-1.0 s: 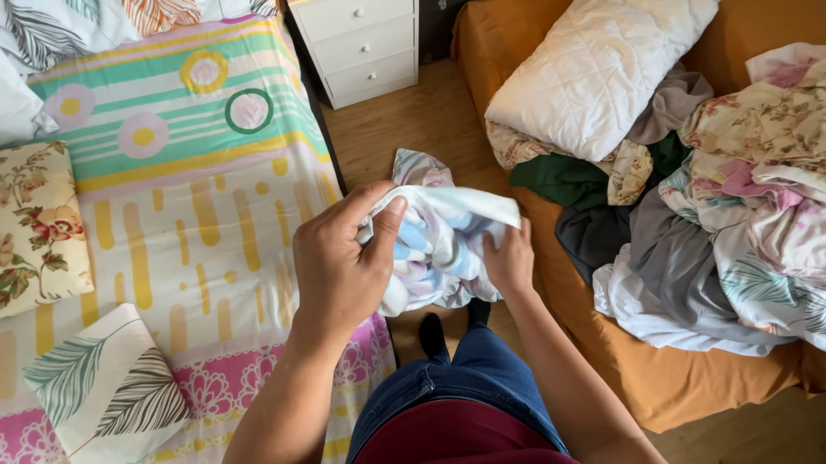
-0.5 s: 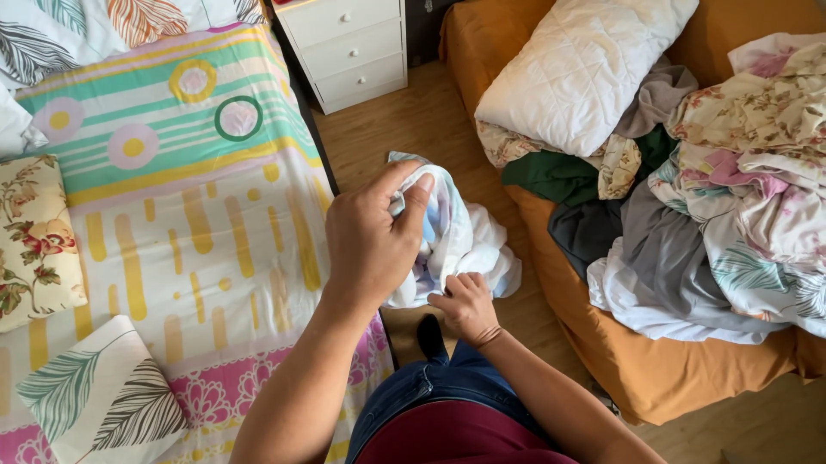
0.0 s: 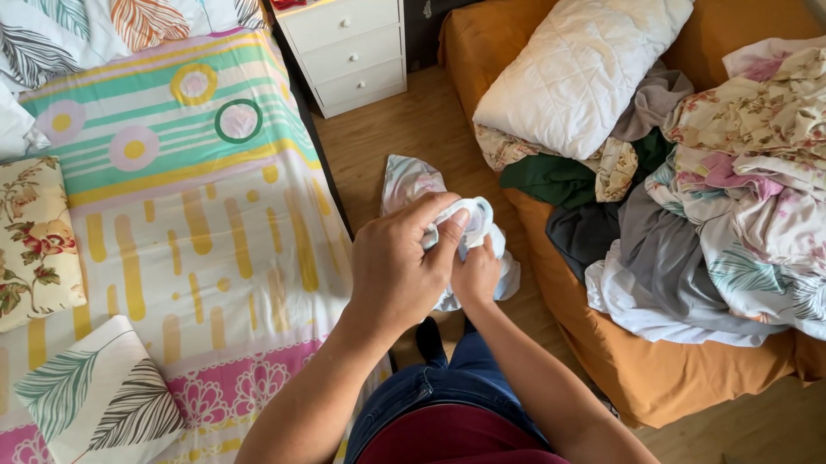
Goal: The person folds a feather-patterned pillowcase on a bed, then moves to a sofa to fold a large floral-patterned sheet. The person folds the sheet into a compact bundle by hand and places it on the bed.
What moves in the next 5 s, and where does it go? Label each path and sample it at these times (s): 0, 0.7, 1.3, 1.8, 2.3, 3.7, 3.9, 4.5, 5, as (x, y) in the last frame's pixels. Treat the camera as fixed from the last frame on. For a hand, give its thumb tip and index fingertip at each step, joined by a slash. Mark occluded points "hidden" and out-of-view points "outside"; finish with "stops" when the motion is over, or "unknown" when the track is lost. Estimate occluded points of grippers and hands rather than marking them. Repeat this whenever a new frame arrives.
white sheet with pastel floral print: (458, 235) (447, 222) (384, 251) (368, 253) (414, 201) (407, 205) (406, 194) (400, 180) (394, 187)
left hand: (463, 213)/(458, 198) (462, 242)/(462, 221) (245, 222)/(237, 213) (225, 222)/(217, 216) (378, 207)/(357, 163) (462, 209)/(450, 180) (468, 203)/(453, 176) (343, 232)/(334, 220) (306, 228)/(298, 220)
right hand: (445, 242)/(461, 236) (443, 216)/(462, 202) (512, 230)/(499, 220) (487, 220)/(485, 212) (438, 194)/(434, 187) (424, 225)/(407, 229) (426, 210)/(408, 220) (479, 70)/(479, 68) (460, 138)/(449, 127)

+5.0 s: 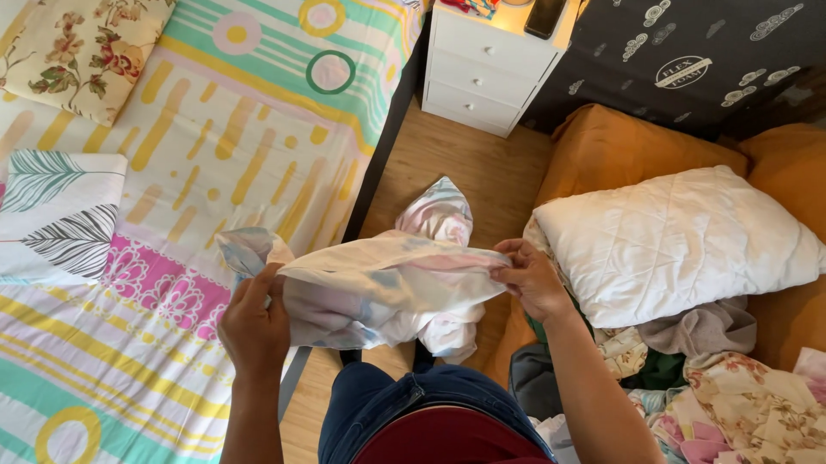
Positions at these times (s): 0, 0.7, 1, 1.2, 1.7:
left hand: (281, 278)/(280, 265) (300, 270)/(301, 260) (303, 262)/(300, 253) (312, 265)/(311, 255) (336, 273)/(335, 263)
right hand: (497, 268)/(498, 246) (566, 281)/(547, 264) (557, 272)/(544, 261) (542, 287)/(537, 254) (566, 263)/(560, 253)

